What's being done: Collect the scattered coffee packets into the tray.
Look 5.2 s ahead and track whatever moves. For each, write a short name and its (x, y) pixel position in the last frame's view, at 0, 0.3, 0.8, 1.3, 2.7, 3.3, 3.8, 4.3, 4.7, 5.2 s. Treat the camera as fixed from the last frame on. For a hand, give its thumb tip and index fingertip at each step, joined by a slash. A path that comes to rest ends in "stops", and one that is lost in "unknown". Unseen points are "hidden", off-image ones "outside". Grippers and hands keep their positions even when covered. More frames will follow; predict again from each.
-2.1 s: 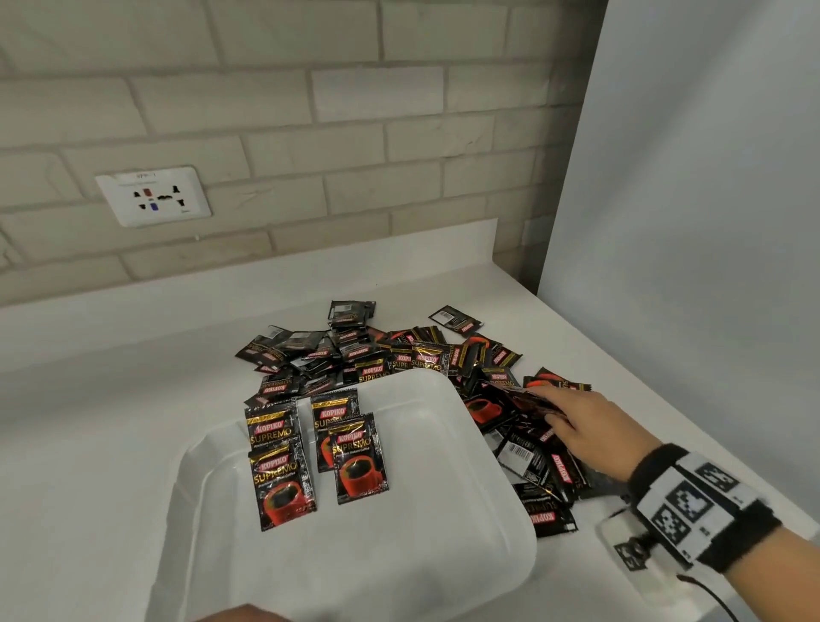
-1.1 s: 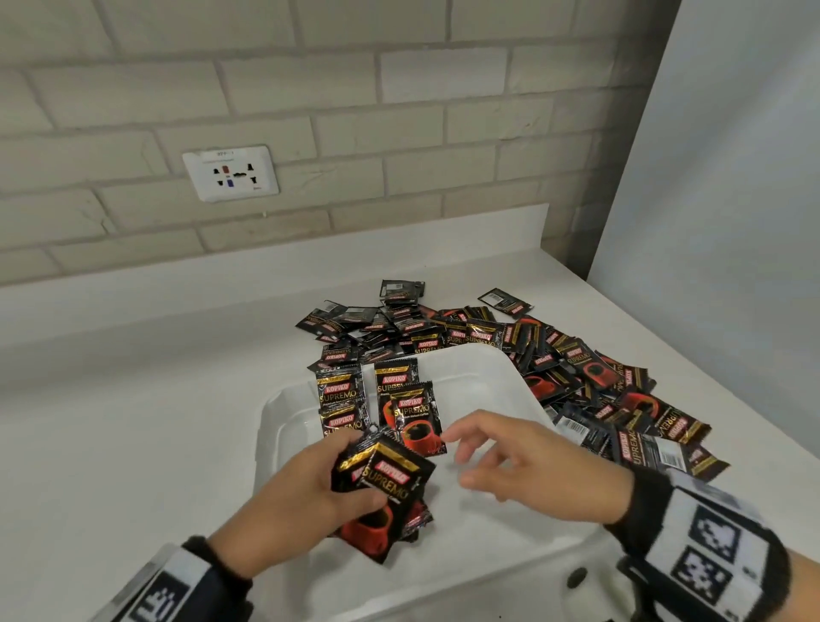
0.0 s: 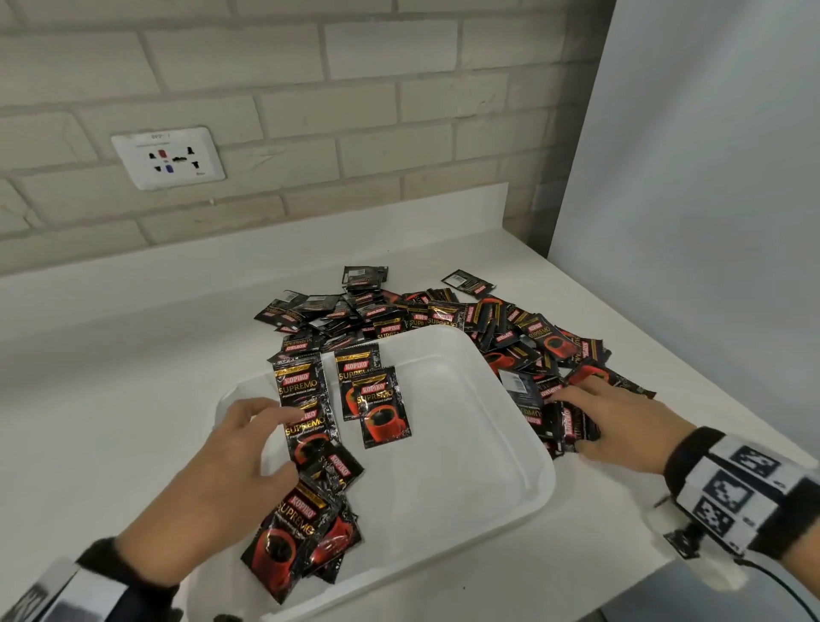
bunch of black coffee packets: (579, 408) (590, 415) (613, 407) (632, 385) (313, 434) (293, 478) (301, 496) (306, 508) (312, 496) (312, 496)
bunch of black coffee packets: hidden hidden hidden (557, 341) (551, 343) (507, 355) (409, 500) (404, 520) stops
left hand: (300, 454)/(311, 403) (328, 436)/(335, 397) (347, 439)/(359, 410) (407, 406)/(423, 379) (336, 444)/(298, 402) (304, 479)/(297, 434) (308, 486)/(304, 460) (296, 496)/(309, 430) (310, 477)/(294, 450) (333, 474)/(326, 428)
right hand: (566, 436)/(540, 388) (585, 421)/(574, 404) (598, 416)/(619, 402) (616, 396)/(610, 364) (553, 359)/(562, 343) (515, 376)/(501, 330) (422, 504)/(379, 449) (412, 476)/(377, 440) (528, 366)/(543, 345) (536, 388)/(544, 347)

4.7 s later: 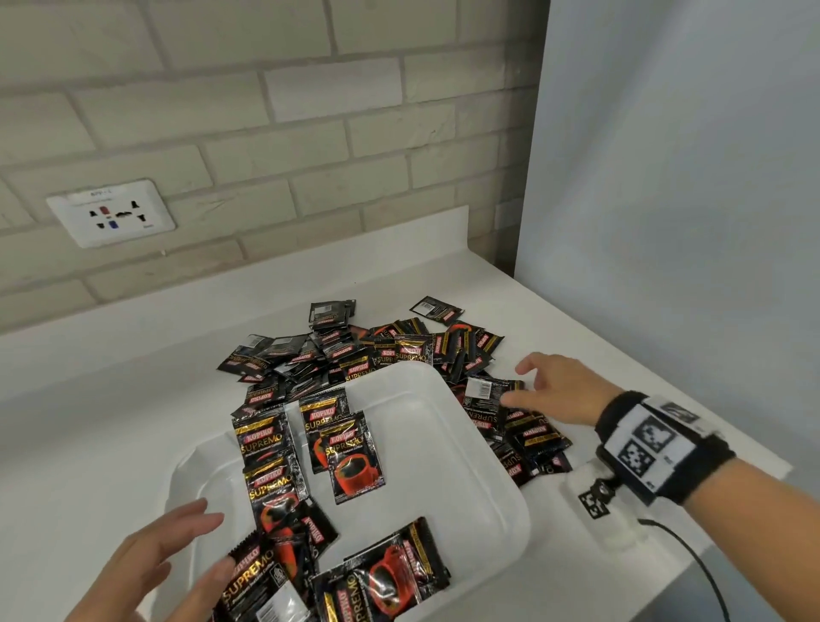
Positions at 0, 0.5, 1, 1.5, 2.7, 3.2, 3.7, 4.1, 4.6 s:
bunch of black coffee packets: (488, 395) (487, 385) (484, 380) (562, 378) (486, 405) (436, 424) (461, 421) (444, 432) (438, 433)
bunch of black coffee packets: hidden hidden hidden hidden (500, 378) (492, 378) (515, 414) (510, 406) (504, 437)
left hand: (267, 557)/(241, 536) (284, 559)/(276, 506) (289, 547)/(288, 518) (301, 535)/(294, 608) (482, 424)/(477, 393) (465, 449)/(413, 428) (502, 448)/(433, 424) (481, 469)/(418, 437) (472, 486)/(412, 447)
right hand: (497, 397)/(512, 372) (509, 416)/(515, 371) (471, 394)/(488, 372) (553, 373)/(550, 356) (521, 348)/(516, 347) (492, 369)/(499, 366) (510, 406)/(516, 394) (511, 400)/(499, 364) (485, 433)/(505, 425)

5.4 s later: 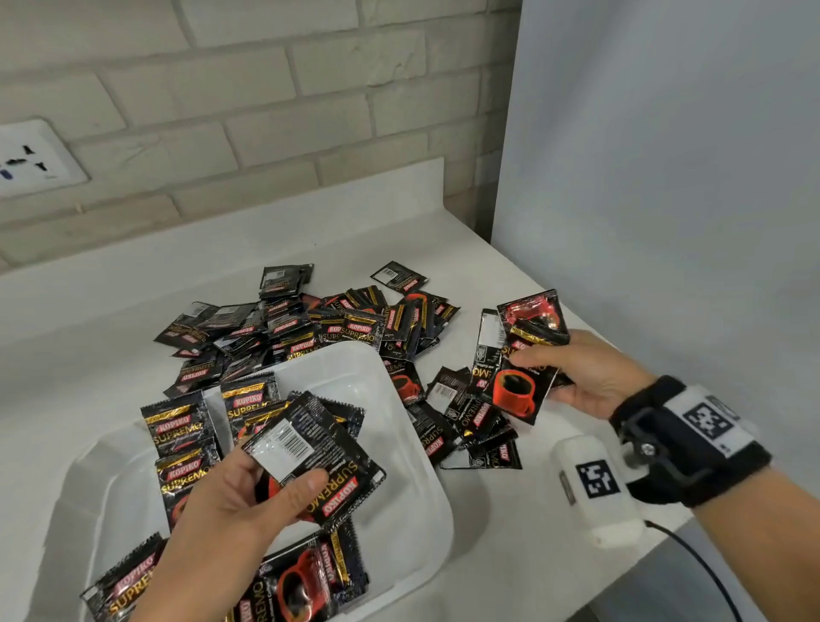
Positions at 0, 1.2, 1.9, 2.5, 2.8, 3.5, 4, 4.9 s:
bunch of black coffee packets: (315, 459) (335, 430) hidden hidden hidden hidden hidden hidden
bunch of black coffee packets: (520, 357) (455, 354) (261, 436) (127, 592) (334, 494) stops
left hand: (340, 488)/(313, 449) (344, 444)/(328, 395) (290, 425)/(263, 361) (151, 563)/(88, 471) (201, 617)/(220, 559) (132, 565)/(168, 481) (290, 510)/(291, 403) (388, 332)/(363, 302)
right hand: (506, 363)/(502, 348) (454, 385)/(456, 325) (307, 440)/(318, 332) (406, 425)/(404, 345) (422, 444)/(410, 378) (452, 345)/(445, 340) (379, 342)/(405, 304) (394, 354)/(390, 326)

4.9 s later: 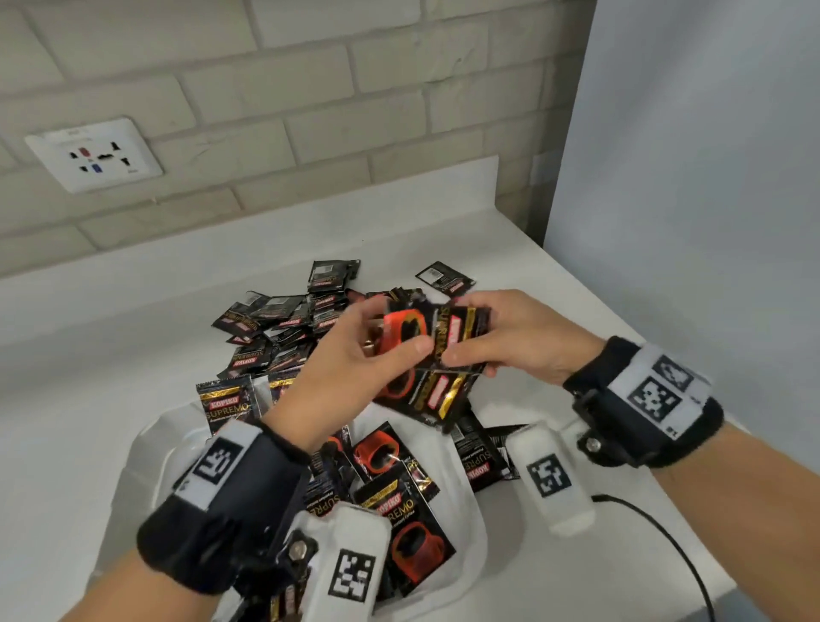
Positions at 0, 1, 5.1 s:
bunch of black coffee packets: (429, 359) (263, 458) hidden
bunch of black coffee packets: (484, 454) (482, 435) hidden
left hand: (434, 341)/(410, 306) (276, 467)/(291, 410) (169, 610)/outside
right hand: (438, 361)/(435, 332) (483, 482)/(485, 417) outside/(157, 558)

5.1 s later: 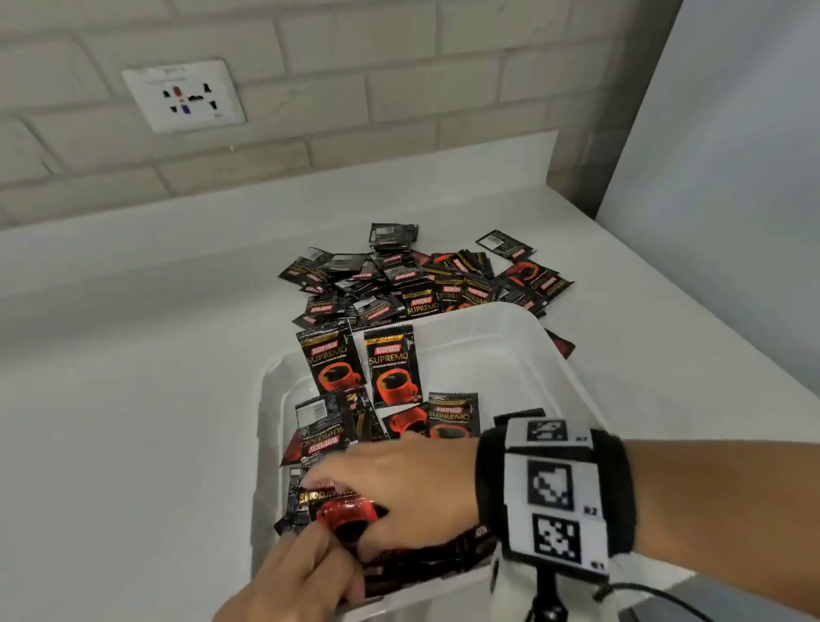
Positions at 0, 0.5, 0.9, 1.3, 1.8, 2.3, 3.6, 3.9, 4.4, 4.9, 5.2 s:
pile of black coffee packets: (480, 285) (480, 285) (480, 285) (480, 285) (480, 285) (463, 287) (543, 305) (584, 291) stops
bunch of black coffee packets: hidden hidden hidden hidden hidden hidden hidden (564, 374) (563, 378) (628, 315) (627, 266)
left hand: (305, 507)/(383, 548) (361, 548)/(343, 519) unknown
right hand: (348, 532)/(292, 462) (488, 468)/(465, 400) unknown

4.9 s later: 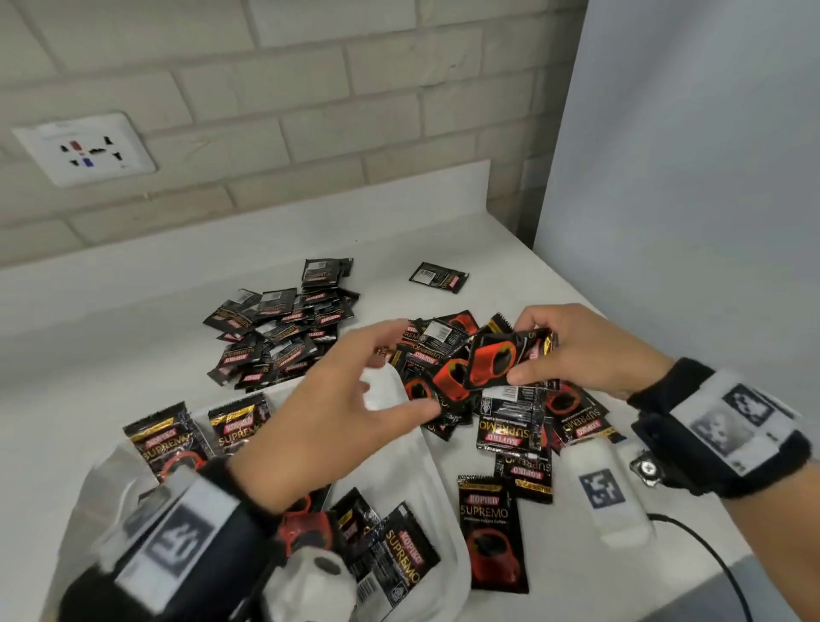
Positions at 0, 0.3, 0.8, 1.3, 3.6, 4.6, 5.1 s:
bunch of black coffee packets: (506, 372) (463, 338) (369, 380) (323, 405) hidden hidden hidden
bunch of black coffee packets: hidden hidden (501, 386) (501, 386) (466, 395) (359, 381) (214, 581)
left hand: (445, 407)/(428, 314) (505, 376)/(490, 350) (389, 375)/(392, 373) (348, 414)/(346, 396) (284, 541)/(325, 466) (354, 391)/(349, 333) outside/(176, 582)
right hand: (500, 379)/(507, 351) (456, 355)/(460, 312) (531, 364)/(537, 335) (569, 423)/(567, 405) (463, 404)/(491, 349) (364, 392)/(366, 323) (315, 544)/(276, 524)

